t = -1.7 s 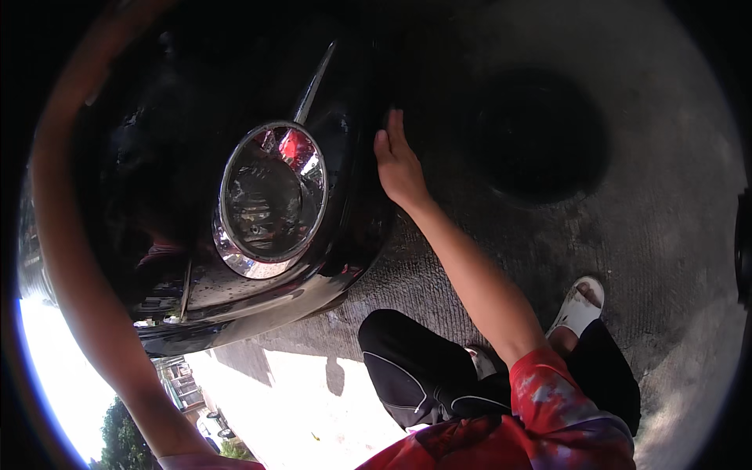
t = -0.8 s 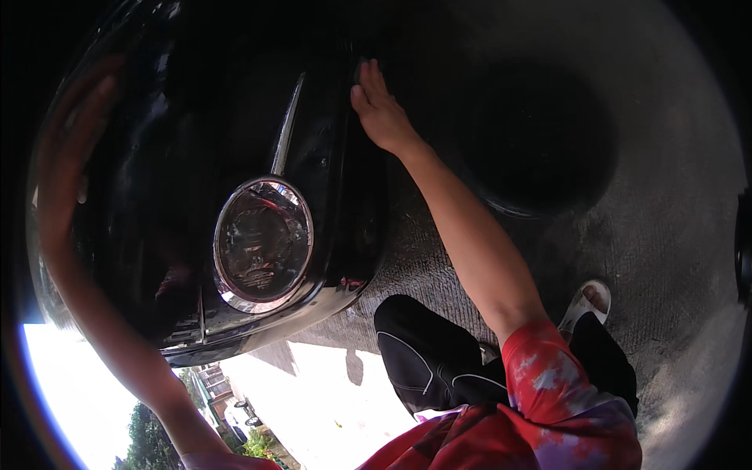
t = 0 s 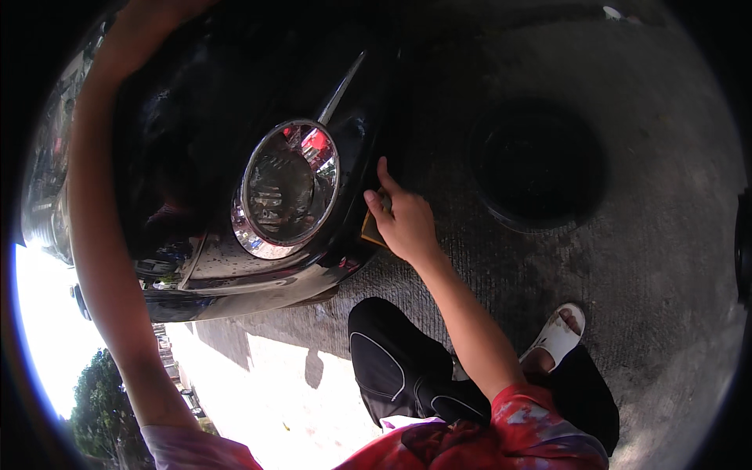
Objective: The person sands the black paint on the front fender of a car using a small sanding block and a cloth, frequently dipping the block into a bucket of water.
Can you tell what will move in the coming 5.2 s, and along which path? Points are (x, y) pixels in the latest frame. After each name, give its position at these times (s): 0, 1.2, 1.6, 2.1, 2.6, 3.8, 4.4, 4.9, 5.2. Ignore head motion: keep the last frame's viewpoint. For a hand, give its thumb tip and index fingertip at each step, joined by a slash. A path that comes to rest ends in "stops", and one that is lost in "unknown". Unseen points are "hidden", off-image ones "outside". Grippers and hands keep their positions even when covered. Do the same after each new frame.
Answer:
yellow sanding block with gray sandpaper: (375, 223) (508, 145) (504, 139) hidden hidden hidden (438, 306) (463, 246) (449, 248)
whitish-gray cloth: hidden (446, 111) (356, 210) (316, 275) (309, 295) (216, 129) (225, 166) (233, 192) (221, 210)
black plastic bucket: (538, 164) (538, 164) (538, 164) (538, 164) (538, 164) (517, 202) (445, 275) (463, 263) (463, 263)
left hand: outside (421, 115)/(439, 100) (396, 214)/(399, 185) (350, 294)/(361, 285) (305, 314)/(314, 305) (202, 114)/(209, 98) (221, 158)/(235, 136) (217, 186)/(237, 154) (212, 212)/(232, 180)
right hand: (367, 193)/(380, 166) (519, 143)/(516, 145) (511, 130)/(512, 132) (471, 157)/(477, 155) (490, 144)/(493, 143) (495, 262)/(493, 252) (428, 313)/(444, 305) (455, 256)/(467, 245) (450, 256)/(454, 241)

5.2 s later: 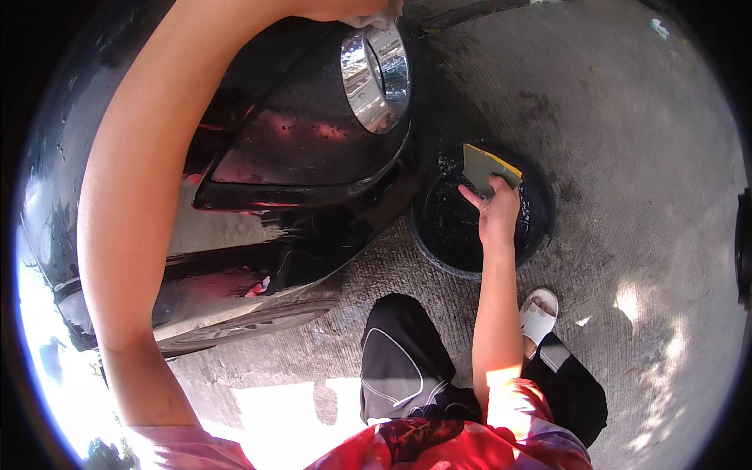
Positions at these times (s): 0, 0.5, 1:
yellow sanding block with gray sandpaper: (489, 170) (430, 121) (374, 216)
whitish-gray cloth: (374, 18) (379, 28) (396, 40)
left hand: outside outside (417, 14)/(455, 9)
right hand: (493, 175)/(491, 164) (408, 141)/(437, 118) (327, 248)/(369, 198)

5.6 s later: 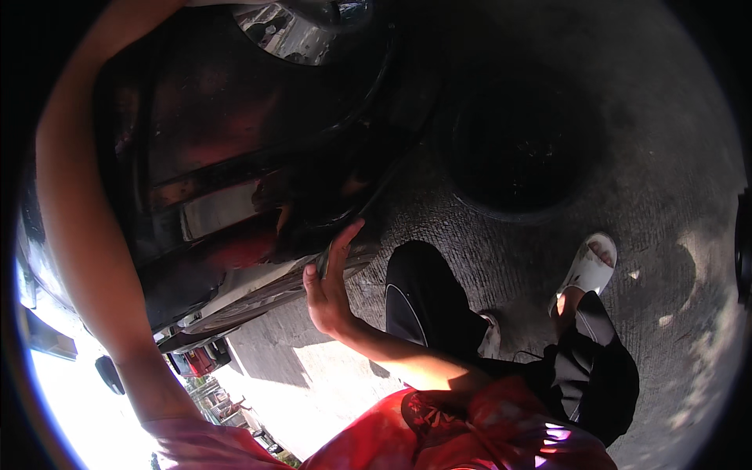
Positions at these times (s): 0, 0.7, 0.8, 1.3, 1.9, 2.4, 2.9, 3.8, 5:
yellow sanding block with gray sandpaper: (327, 258) (424, 109) (403, 156) (419, 47) (392, 90) (434, 40) (403, 60) (304, 230) hidden
right hand: (313, 253)/(361, 209) (409, 100)/(432, 67) (401, 136)/(429, 96) (414, 58)/(415, 41) (354, 102)/(387, 53) (433, 43)/(419, 52) (372, 75)/(388, 36) (294, 265)/(282, 216) (472, 37)/(468, 19)

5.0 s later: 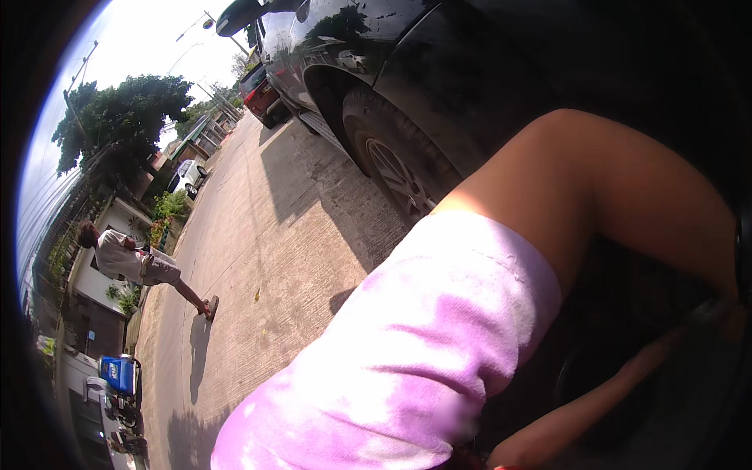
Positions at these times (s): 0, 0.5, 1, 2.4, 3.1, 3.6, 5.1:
yellow sanding block with gray sandpaper: hidden (674, 353) (704, 326) (619, 341) (680, 355) (682, 394) (551, 425)
right hand: (665, 342)/(673, 332) (685, 348)/(682, 339) (703, 325)/(706, 318) (603, 327)/(636, 323) (664, 340)/(682, 345) (678, 401)/(680, 389) (555, 416)/(557, 415)

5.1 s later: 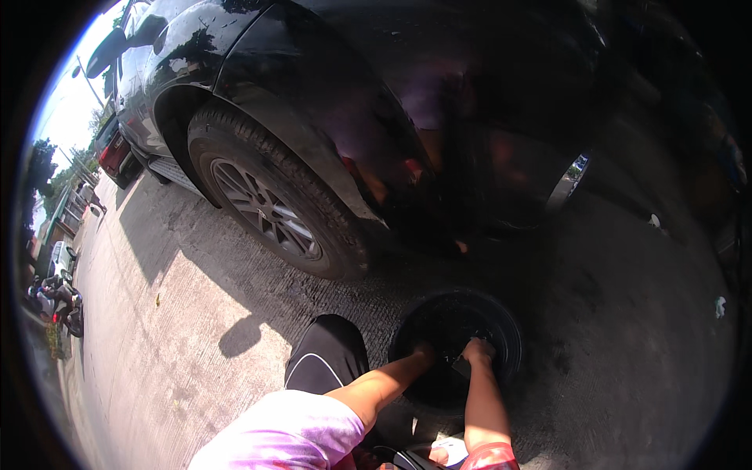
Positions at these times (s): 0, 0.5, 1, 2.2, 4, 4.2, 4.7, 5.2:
yellow sanding block with gray sandpaper: (465, 363) (494, 369) (437, 388) (442, 263) (206, 35) (278, 15) (227, 3) (206, 24)
whitish-gray cloth: hidden (346, 150) (458, 81) hidden hidden hidden outside outside
left hand: (430, 362)/(431, 356) (333, 173)/(364, 160) (442, 117)/(464, 123) unknown
right hand: (463, 353)/(466, 352) (497, 369)/(500, 366) (433, 384)/(448, 381) (416, 227)/(428, 248) (185, 34)/(214, 15) (217, 25)/(254, 8) (208, 21)/(230, 12) (195, 31)/(219, 29)

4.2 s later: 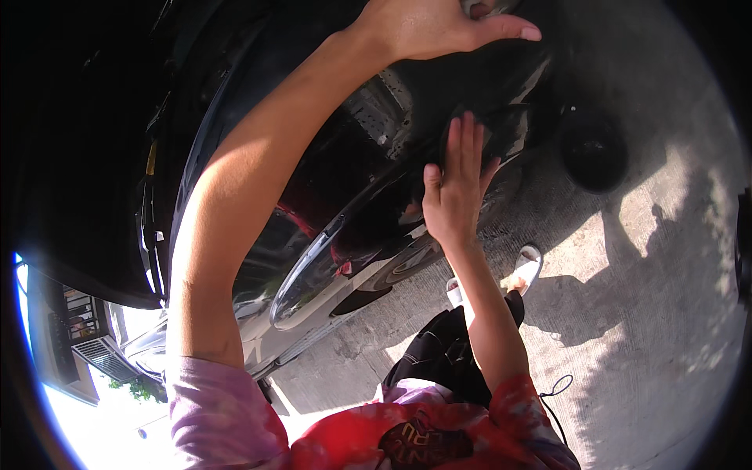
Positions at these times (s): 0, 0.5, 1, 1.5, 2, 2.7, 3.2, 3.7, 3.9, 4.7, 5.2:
yellow sanding block with gray sandpaper: (463, 139) (412, 175) (395, 208) (282, 237) (270, 259) (435, 63) (312, 180) (254, 257) (344, 104) (286, 57) (286, 26)
whitish-gray cloth: (476, 7) (303, 168) (181, 146) (191, 137) (201, 131) (189, 151) (191, 156) (202, 142) (209, 128) (205, 155) (193, 118)
left hand: (523, 27)/(461, 10) (320, 170)/(303, 164) (192, 142)/(201, 132) (199, 137)/(214, 132) (203, 134)/(221, 122) (197, 142)/(209, 141) (199, 145)/(212, 142) (201, 141)/(217, 131) (205, 138)/(225, 122) (178, 127)/(193, 113) (189, 115)/(198, 105)
right hand: (379, 203)/(402, 158) (345, 218)/(382, 184) (360, 233)/(403, 197) (264, 259)/(285, 224) (259, 261)/(276, 231) (380, 66)/(450, 50) (287, 195)/(330, 152) (244, 268)/(244, 237) (296, 126)/(360, 76) (237, 72)/outside (253, 51)/outside

